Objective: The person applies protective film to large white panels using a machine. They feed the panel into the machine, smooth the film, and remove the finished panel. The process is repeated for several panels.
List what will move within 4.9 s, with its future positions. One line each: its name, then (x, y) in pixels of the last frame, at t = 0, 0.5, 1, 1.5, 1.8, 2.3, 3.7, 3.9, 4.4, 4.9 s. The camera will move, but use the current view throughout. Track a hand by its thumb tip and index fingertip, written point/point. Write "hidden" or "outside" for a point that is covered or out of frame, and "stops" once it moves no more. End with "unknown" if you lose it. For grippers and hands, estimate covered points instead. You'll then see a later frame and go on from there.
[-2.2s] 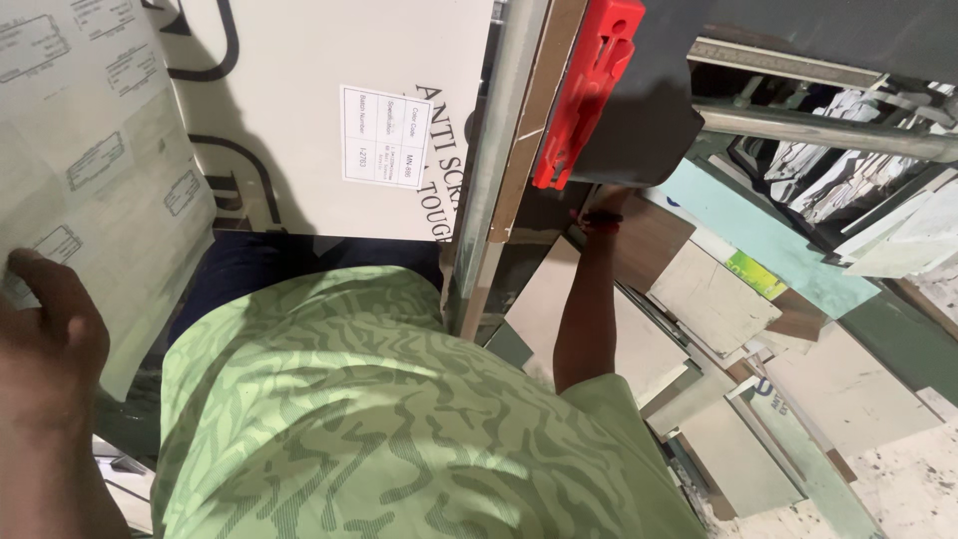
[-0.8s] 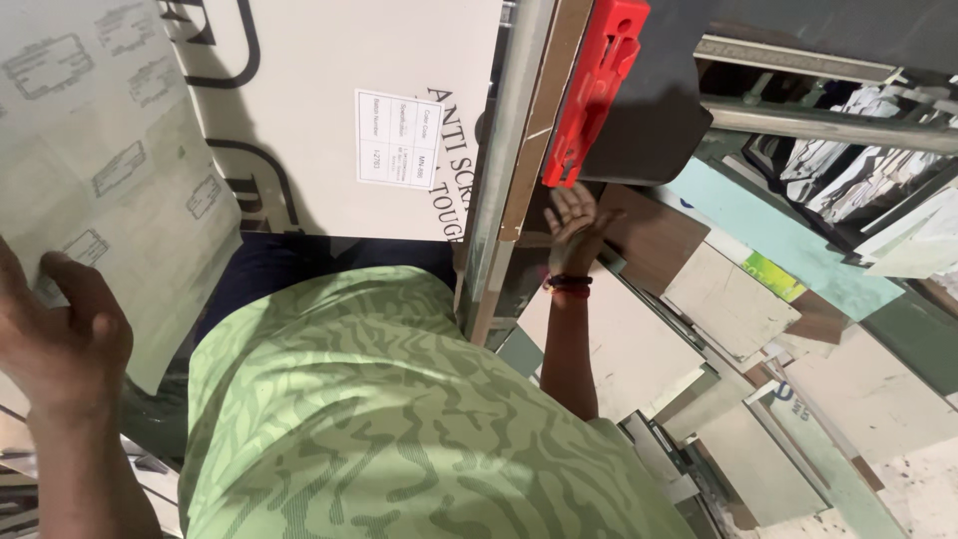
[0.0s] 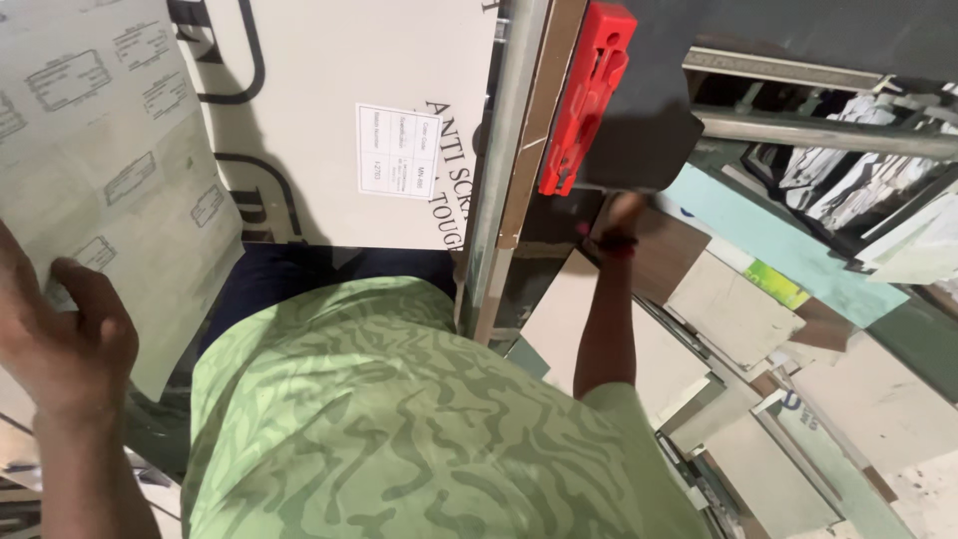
stack of printed label sheets: (112, 187) (127, 181) (128, 179) (128, 179) (123, 180) (125, 179) (104, 172) (107, 176) (77, 204) (41, 210)
left hand: (57, 274)/outside (60, 265)/(46, 234) (66, 267)/(45, 238) (67, 257)/(62, 250) (52, 261)/(29, 231) (53, 259)/(57, 251) (40, 257)/outside (51, 252)/outside (49, 279)/outside (19, 315)/outside
right hand: (647, 177)/(642, 154) (550, 209)/(518, 197) (535, 260)/(523, 261) (424, 266)/(430, 274) (413, 257)/(419, 265) (501, 277)/(501, 280) (653, 89)/(620, 101) (661, 62)/(627, 78) (521, 245)/(473, 246) (616, 195)/(577, 190)

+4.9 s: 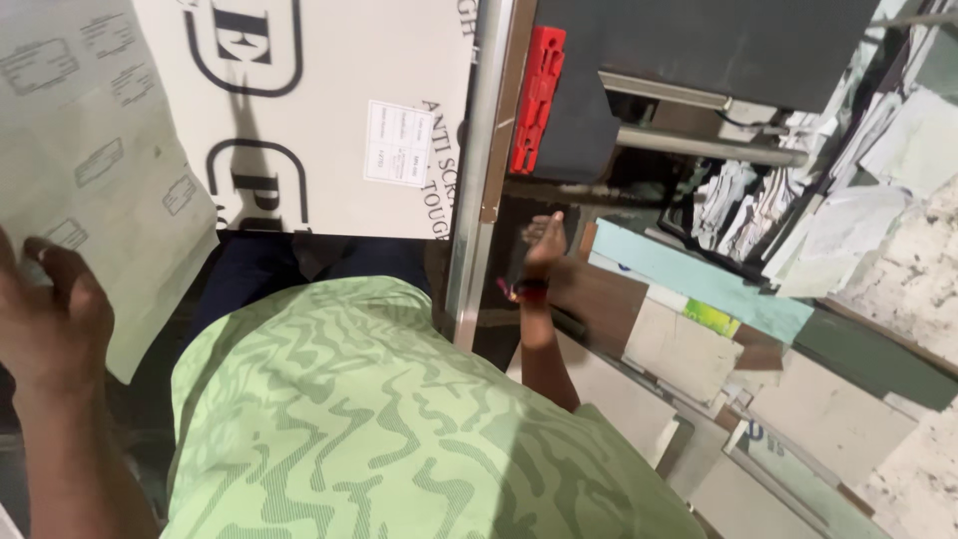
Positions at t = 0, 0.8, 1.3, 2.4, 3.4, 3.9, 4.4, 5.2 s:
stack of printed label sheets: (90, 165) outside outside (41, 193) outside outside outside (12, 382)
left hand: (37, 262)/(25, 232) outside outside outside outside outside outside (27, 425)/outside
right hand: (565, 209)/(533, 212) (358, 208)/(380, 151) (374, 194)/(390, 142) (139, 178)/(146, 111) (136, 202)/(133, 141) (146, 201)/(145, 139) (129, 178)/(159, 137) outside

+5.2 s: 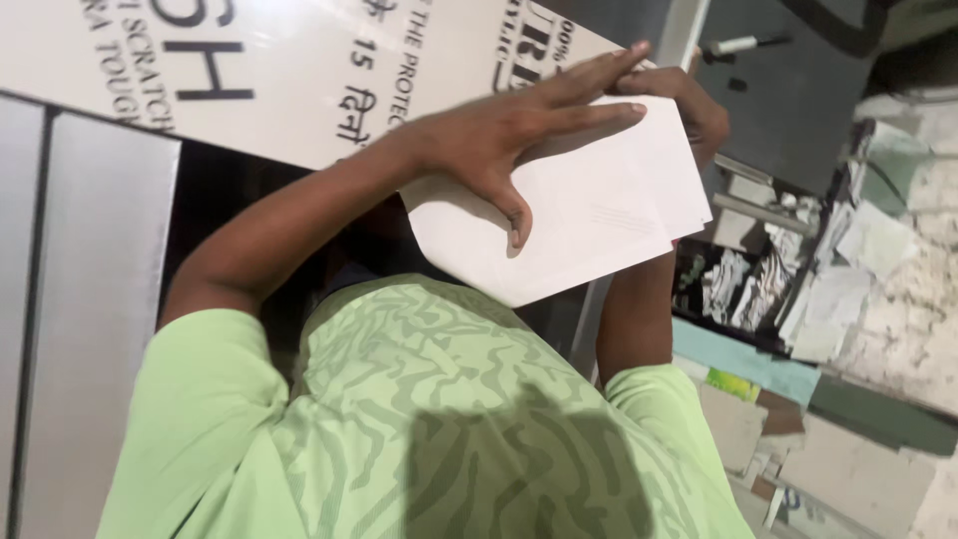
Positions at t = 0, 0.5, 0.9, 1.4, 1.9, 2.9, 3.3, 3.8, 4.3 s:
stack of printed label sheets: (569, 195) (648, 162) (517, 114) (454, 146) (433, 175) (411, 165) (408, 168) (387, 187) (382, 199)
left hand: (509, 252)/(629, 116) (528, 145)/(524, 84) unknown
right hand: (624, 124)/(623, 90) (675, 127)/(683, 83) (559, 109)/(567, 83) (510, 125)/(495, 119) (499, 149)/(508, 119) (499, 176)/(507, 129) (503, 179)/(510, 159) (455, 196)/(458, 179) (443, 204)/(445, 193)

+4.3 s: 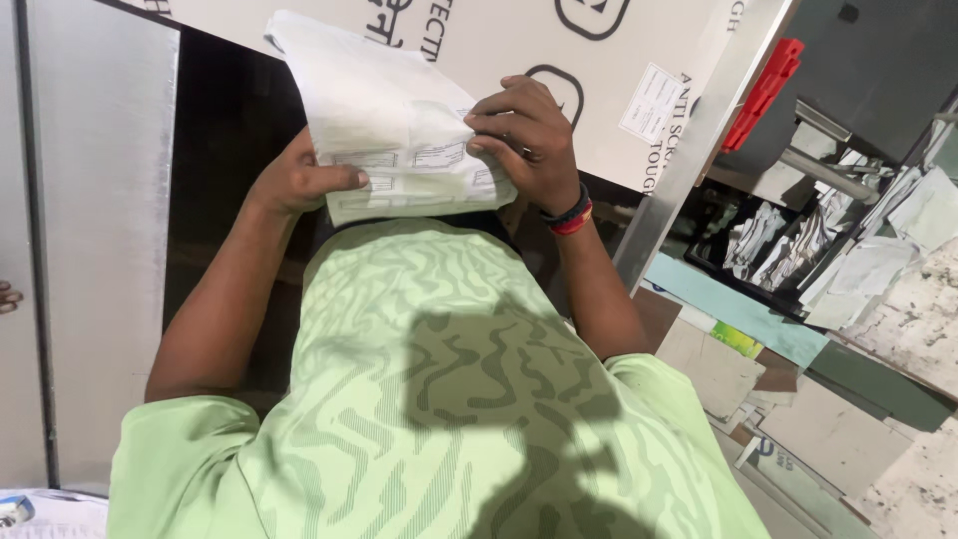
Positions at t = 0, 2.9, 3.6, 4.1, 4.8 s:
stack of printed label sheets: (397, 123) (261, 198) (281, 167) (271, 186) (395, 83)
large white panel with printed film and sticker: (457, 37) (457, 37) (422, 25) (420, 25) (479, 74)
left hand: (357, 182)/(373, 127) (238, 267)/(220, 219) (261, 242)/(253, 191) (237, 254)/(232, 201) (393, 169)/(419, 138)
right hand: (469, 139)/(473, 125) outside (511, 25)/outside (495, 26)/outside (486, 167)/(529, 102)

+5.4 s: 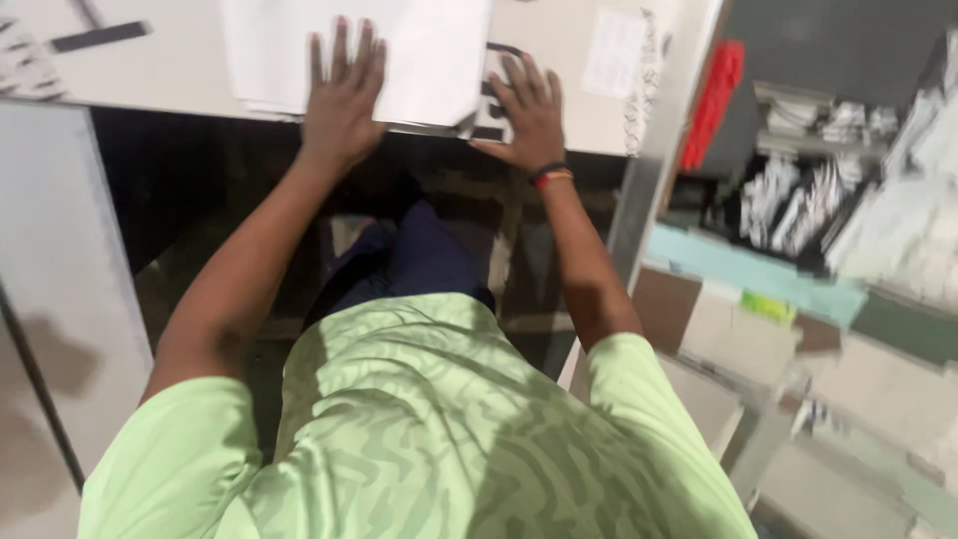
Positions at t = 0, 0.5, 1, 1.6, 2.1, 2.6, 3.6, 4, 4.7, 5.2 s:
stack of printed label sheets: (359, 42) outside outside outside (429, 48) (340, 254) (378, 285) (390, 300) (391, 264) (358, 308)
large white panel with printed film and sticker: (352, 52) outside outside outside hidden hidden hidden hidden hidden hidden
left hand: (374, 105)/(380, 28) outside outside outside (346, 19)/(364, 61) (239, 288)/(244, 224) (278, 375)/(264, 261) (284, 431)/(281, 312) (331, 331)/(336, 304) (351, 324)/(352, 304)
right hand: (465, 141)/(488, 67) outside outside outside (525, 12)/outside (454, 281)/(478, 184) (497, 320)/(512, 198) (518, 351)/(553, 202) (494, 279)/(502, 178) (420, 289)/(416, 268)

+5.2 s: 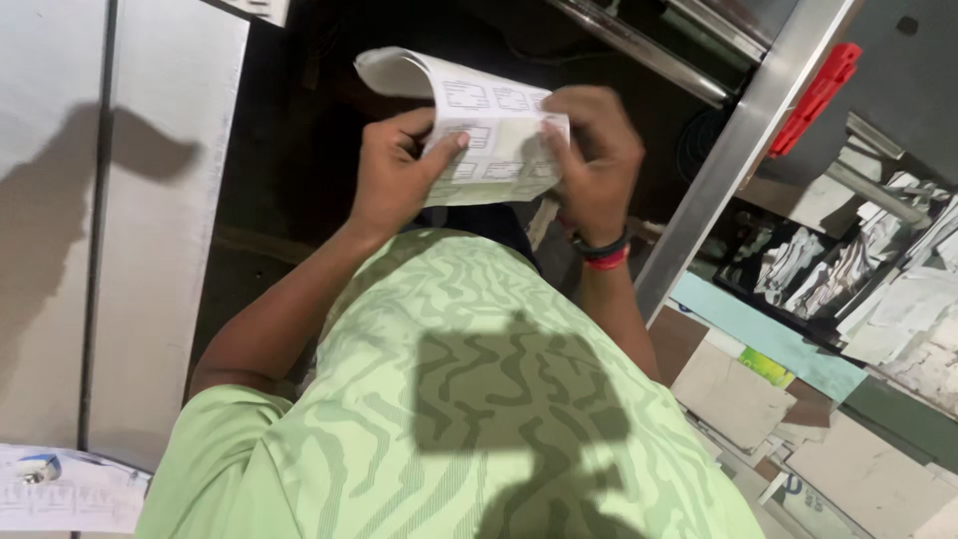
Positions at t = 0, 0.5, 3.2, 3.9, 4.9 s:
stack of printed label sheets: (476, 127) (481, 157) (410, 160) (386, 145) (368, 132)
large white panel with printed film: (257, 9) (257, 9) (257, 9) outside outside
left hand: (467, 137)/(470, 124) (480, 176)/(471, 176) (369, 173)/(361, 161) (335, 160)/(331, 142) (321, 142)/(315, 136)
right hand: (541, 129)/(549, 100) (478, 162)/(484, 143) (591, 21)/(598, 17) (551, 27)/outside (594, 24)/(650, 13)

